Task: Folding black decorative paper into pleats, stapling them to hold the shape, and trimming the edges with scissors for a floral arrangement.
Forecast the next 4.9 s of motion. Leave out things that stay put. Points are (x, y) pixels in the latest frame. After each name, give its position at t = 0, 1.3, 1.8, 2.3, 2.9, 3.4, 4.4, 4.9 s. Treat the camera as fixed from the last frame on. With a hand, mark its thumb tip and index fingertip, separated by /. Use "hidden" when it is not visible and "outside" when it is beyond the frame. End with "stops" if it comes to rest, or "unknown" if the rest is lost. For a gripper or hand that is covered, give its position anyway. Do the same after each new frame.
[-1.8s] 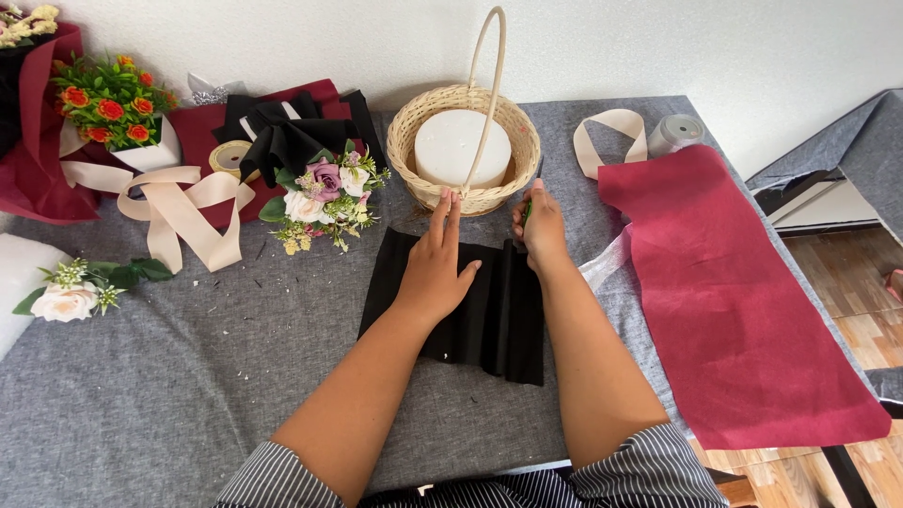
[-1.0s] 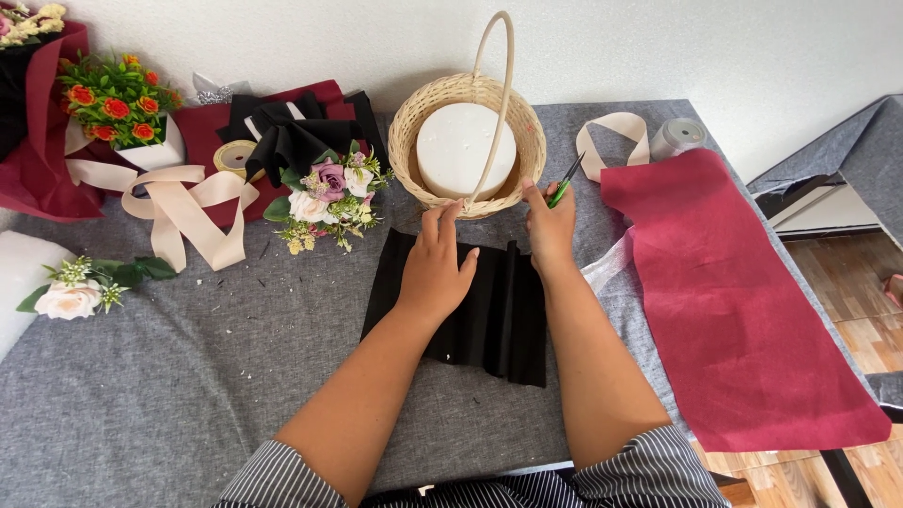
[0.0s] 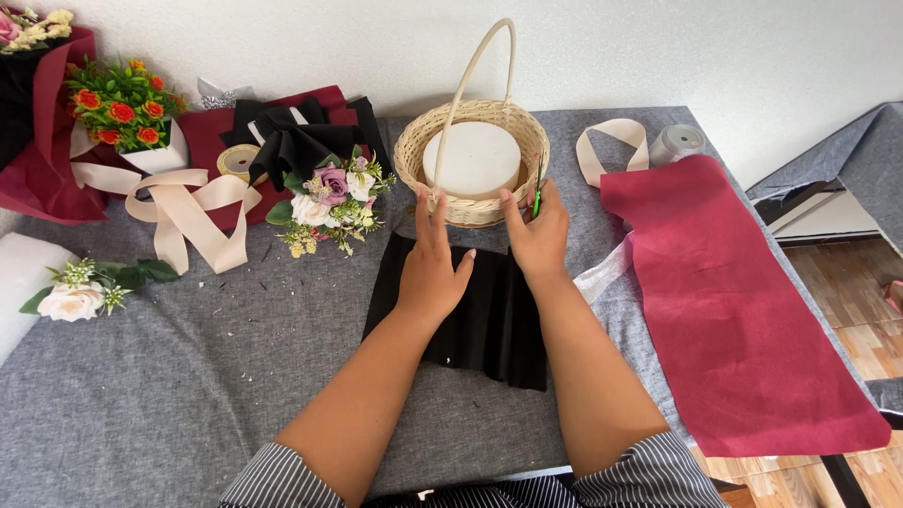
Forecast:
green-handled thread snips: (538, 195) (550, 190) (548, 195) (563, 197) (523, 222) (532, 216) (553, 197) (536, 212)
left hand: (469, 254)/(441, 193) (466, 252)/(465, 217) (466, 251)/(465, 216) (459, 252)/(468, 210) stops
right hand: (507, 191)/(528, 206) (553, 188)/(547, 181) (554, 188)/(541, 184) (571, 190)/(553, 191) (539, 207)/(517, 211) (544, 201)/(530, 214) (556, 195)/(544, 204) (547, 205)/(526, 210)

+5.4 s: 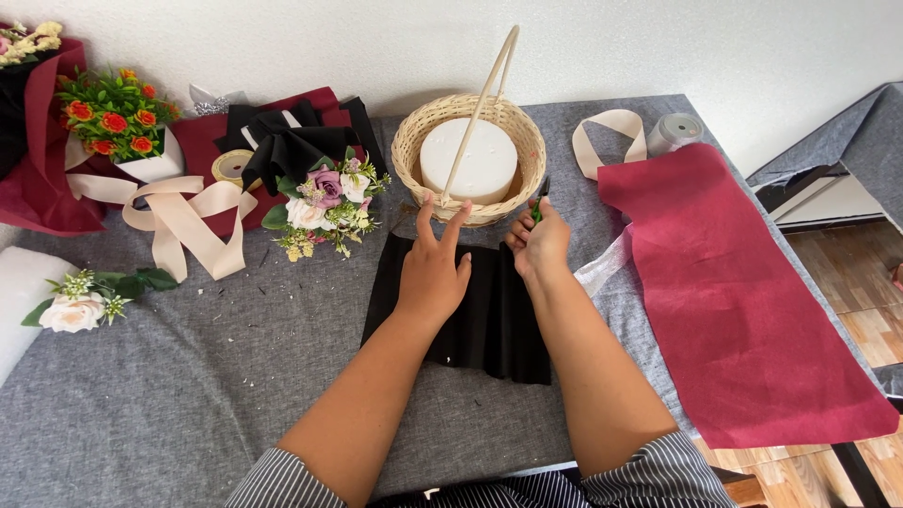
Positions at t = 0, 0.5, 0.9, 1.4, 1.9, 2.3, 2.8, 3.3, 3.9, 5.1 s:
green-handled thread snips: (539, 206) (532, 207) (543, 205) (541, 201) (544, 187) (555, 186) (551, 183) (545, 186) (561, 179) (559, 184)
left hand: (464, 256)/(467, 206) (464, 257)/(466, 206) (463, 253)/(463, 204) (459, 251)/(452, 201) (465, 254)/(449, 199) (465, 259)/(452, 196) (467, 258)/(451, 194) (466, 259)/(452, 195) (467, 259)/(451, 194) (458, 244)/(462, 239)
right hand: (547, 199)/(531, 204) (543, 196)/(526, 204) (553, 198)/(534, 203) (551, 187)/(533, 207) (528, 184)/(528, 198) (552, 178)/(561, 176) (545, 188)/(558, 176) (542, 190)/(556, 179) (557, 184)/(571, 173) (550, 192)/(561, 175)

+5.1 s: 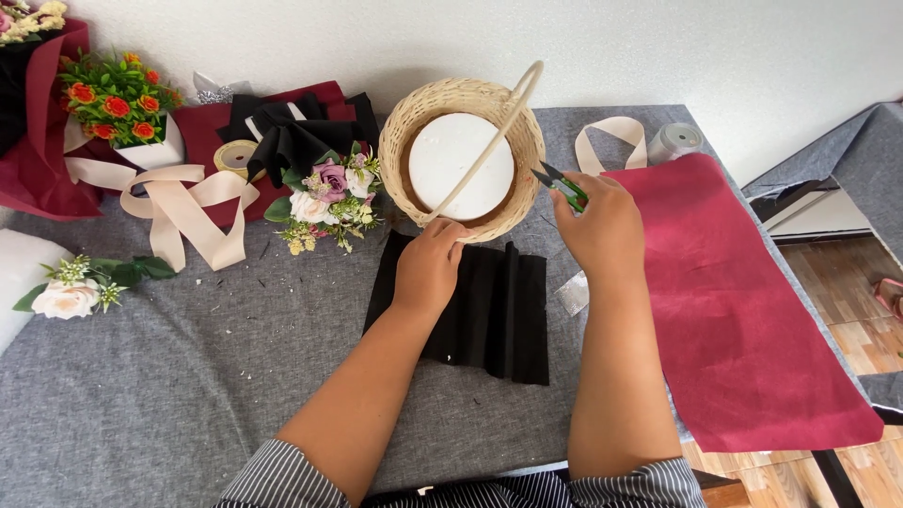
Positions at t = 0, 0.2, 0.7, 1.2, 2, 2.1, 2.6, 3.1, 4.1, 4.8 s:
wicker basket with white foam insert: (461, 161) (473, 162) (485, 165) (485, 167) (476, 164) (477, 165) stops
green-handled thread snips: (564, 186) (566, 202) (563, 213) (559, 214) (593, 193) (592, 193) (553, 221) (545, 230) (560, 215) (555, 218)
left hand: (461, 242)/(466, 238) (464, 246)/(468, 244) (472, 250)/(483, 247) (472, 248)/(484, 243) (464, 246)/(471, 248) (467, 248)/(473, 249) (469, 248)/(481, 245) (471, 247)/(486, 238) (466, 248)/(478, 241) (466, 249)/(478, 245)
right hand: (555, 195)/(566, 178) (561, 211)/(568, 191) (561, 228)/(573, 217) (563, 225)/(574, 224) (589, 203)/(601, 197) (585, 199)/(597, 193) (548, 233)/(558, 223) (531, 234)/(545, 227) (550, 226)/(555, 223) (548, 225)/(557, 213)

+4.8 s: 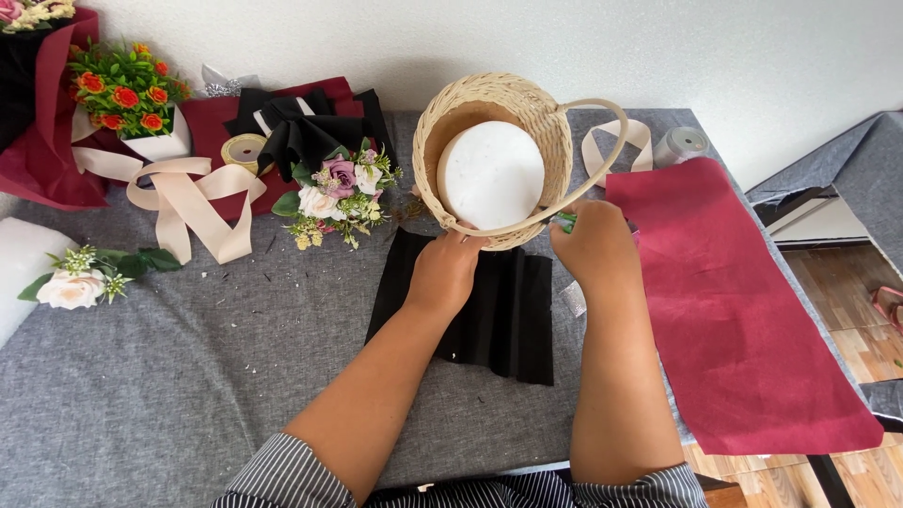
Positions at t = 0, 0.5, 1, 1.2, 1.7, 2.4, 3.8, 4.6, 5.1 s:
green-handled thread snips: (562, 219) (566, 181) (537, 188) (536, 188) (537, 188) (580, 172) (603, 183) (569, 186) (521, 203)
left hand: (472, 248)/(484, 244) (476, 248)/(486, 243) (476, 248)/(490, 241) (476, 248)/(489, 241) (475, 247)/(490, 241) (466, 246)/(474, 244) (486, 240)/(473, 215) (493, 260)/(490, 210) (475, 246)/(487, 206)
right hand: (554, 226)/(563, 214) (558, 193)/(574, 176) (532, 194)/(542, 181) (530, 193)/(540, 180) (535, 193)/(540, 180) (571, 181)/(589, 165) (568, 184)/(589, 205) (551, 185)/(562, 205) (519, 201)/(529, 220)

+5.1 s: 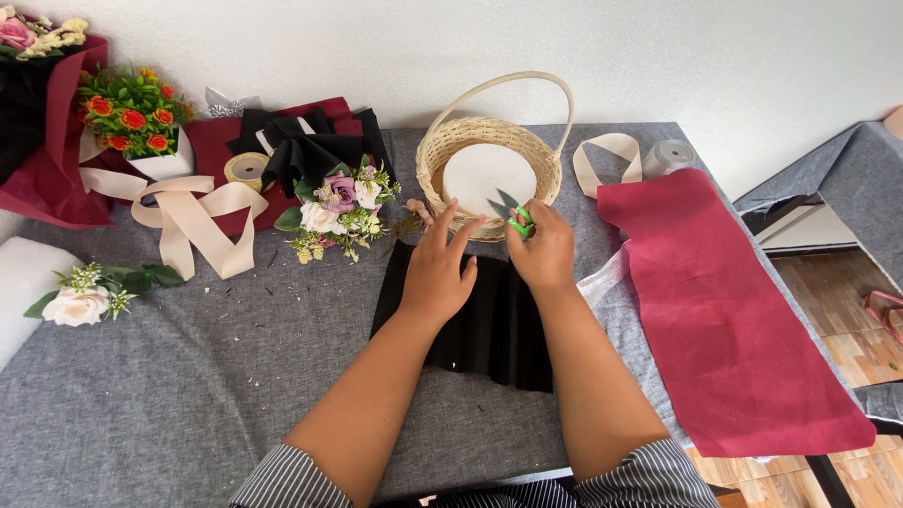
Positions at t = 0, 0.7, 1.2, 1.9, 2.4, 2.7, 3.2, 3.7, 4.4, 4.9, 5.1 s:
green-handled thread snips: (515, 214) (575, 202) (508, 221) (528, 209) (605, 193) (596, 195) (589, 199) (567, 214) (542, 223) (538, 225) (545, 222)
right hand: (513, 213)/(523, 230) (547, 190)/(555, 212) (499, 234)/(524, 239) (528, 221)/(539, 228) (585, 207)/(593, 213) (575, 211)/(585, 223) (570, 210)/(583, 226) (580, 195)/(558, 215) (555, 203)/(531, 221) stops

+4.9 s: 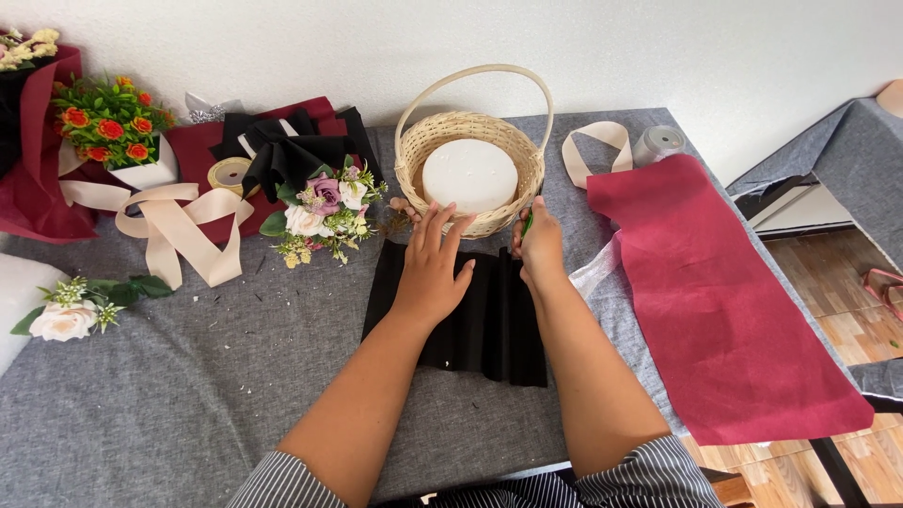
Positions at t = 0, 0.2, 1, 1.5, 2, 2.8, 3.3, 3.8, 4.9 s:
green-handled thread snips: (529, 217) (535, 214) (553, 202) (553, 204) (567, 183) (560, 178) (549, 188) (544, 187) (555, 188)
left hand: (470, 263)/(471, 218) (469, 263)/(471, 218) (470, 263)/(472, 218) (470, 263)/(473, 219) (470, 263)/(472, 219) (471, 260)/(471, 217) (468, 257)/(471, 226) (466, 255)/(471, 222) (463, 252)/(478, 241)
right hand: (541, 196)/(520, 215) (547, 194)/(525, 212) (552, 209)/(561, 199) (546, 213)/(547, 207) (566, 188)/(578, 181) (557, 181)/(567, 182) (560, 178)/(532, 182) (552, 183)/(527, 184) (560, 178)/(542, 177)

